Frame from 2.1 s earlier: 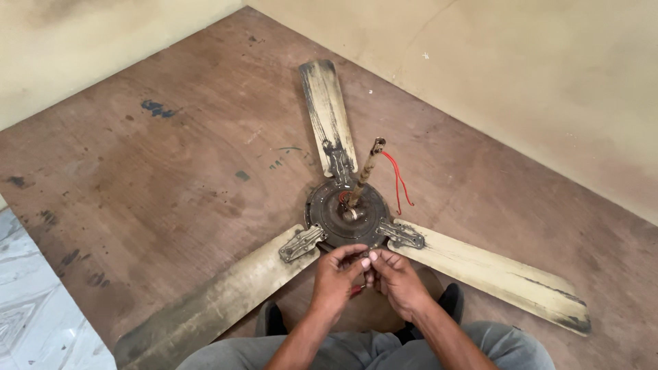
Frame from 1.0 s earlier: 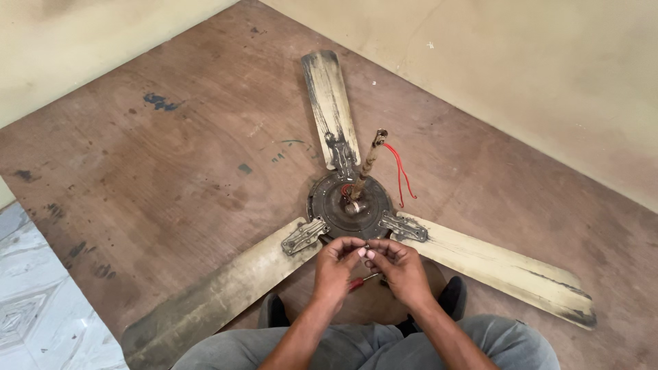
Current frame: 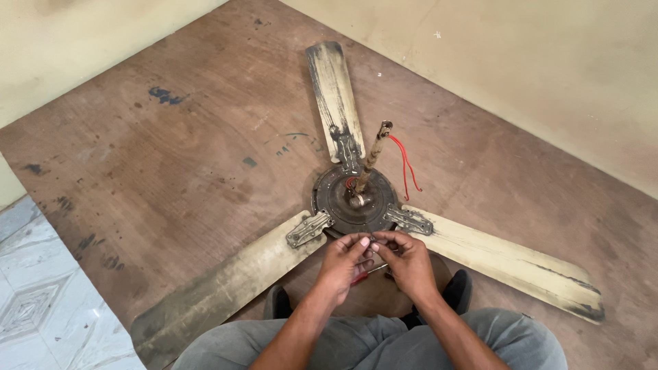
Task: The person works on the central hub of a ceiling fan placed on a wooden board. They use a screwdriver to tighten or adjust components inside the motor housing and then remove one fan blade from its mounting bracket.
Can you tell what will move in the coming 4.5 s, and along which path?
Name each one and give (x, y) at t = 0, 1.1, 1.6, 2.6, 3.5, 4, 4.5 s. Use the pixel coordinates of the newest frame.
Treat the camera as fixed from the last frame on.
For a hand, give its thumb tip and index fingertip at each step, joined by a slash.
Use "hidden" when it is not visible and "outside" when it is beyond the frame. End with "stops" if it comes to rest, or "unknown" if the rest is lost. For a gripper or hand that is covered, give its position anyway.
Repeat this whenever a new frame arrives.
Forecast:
small metal screws and washers: (371, 241) (372, 240) (527, 238) (511, 306) (511, 313) (511, 316) (491, 294)
left hand: (366, 240)/(371, 239) (369, 239)/(372, 242) (349, 238)/(351, 240) (336, 254)/(335, 255) (338, 254)/(338, 255) (337, 259)/(334, 262) (341, 258)/(339, 259)
right hand: (374, 246)/(373, 237) (376, 245)/(374, 237) (526, 246)/(527, 233) (503, 312)/(505, 302) (498, 336)/(500, 328) (506, 325)/(508, 318) (488, 300)/(490, 293)

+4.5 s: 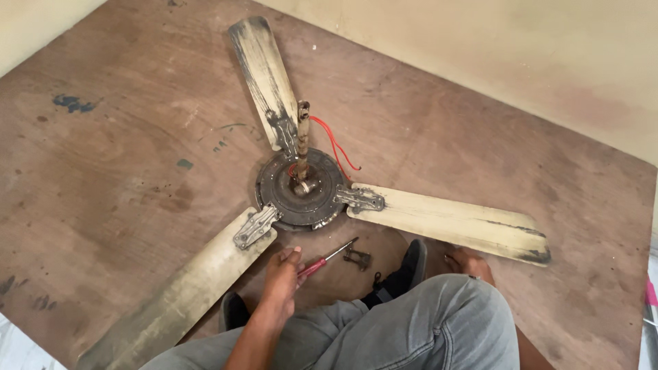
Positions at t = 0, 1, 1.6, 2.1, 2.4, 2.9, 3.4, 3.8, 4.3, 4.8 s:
dirty cream fan blade with metal bracket: (185, 296) (185, 296) (185, 296) (182, 306) (168, 284) (127, 241) (172, 235) (174, 239) (177, 229) (156, 242)
left hand: (297, 249)/(297, 250) (298, 251)/(297, 252) (262, 253)/(275, 255) (249, 258)/(245, 253) (238, 248)/(229, 241) (233, 233)/(229, 222) (264, 238)/(258, 230) (267, 240)/(264, 234) (256, 241)/(267, 228) (263, 241)/(263, 222)
right hand: (448, 262)/(449, 256) (457, 266)/(464, 256) (458, 264)/(463, 254) (459, 261)/(466, 254) (459, 264)/(465, 258) (498, 241)/(498, 240) (334, 220)/(326, 214) (340, 220)/(335, 214) (338, 224)/(335, 215) (341, 215)/(334, 202)

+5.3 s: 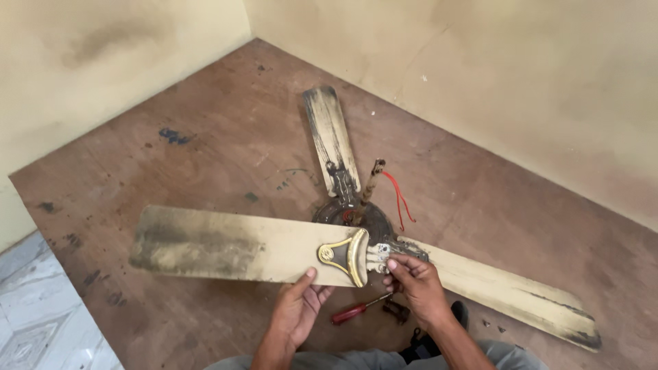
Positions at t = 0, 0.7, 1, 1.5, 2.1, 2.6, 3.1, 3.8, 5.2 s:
dirty cream fan blade with metal bracket: (252, 249) (243, 252) (249, 252) (234, 243) (246, 256) (246, 256) (239, 253) (223, 262) (261, 247)
left hand: (311, 270)/(319, 262) (312, 269)/(319, 259) (318, 272)/(322, 261) (307, 261)/(301, 248) (304, 270)/(299, 255) (308, 275)/(310, 264) (304, 272)/(307, 262) (279, 269)/(280, 248) (287, 260)/(323, 265)
right hand: (392, 264)/(384, 261) (386, 268)/(379, 260) (390, 267)/(385, 258) (383, 275)/(386, 271) (385, 273)/(377, 277) (393, 267)/(385, 265) (388, 271)/(381, 262) (380, 283)/(377, 276) (355, 301)/(346, 288)

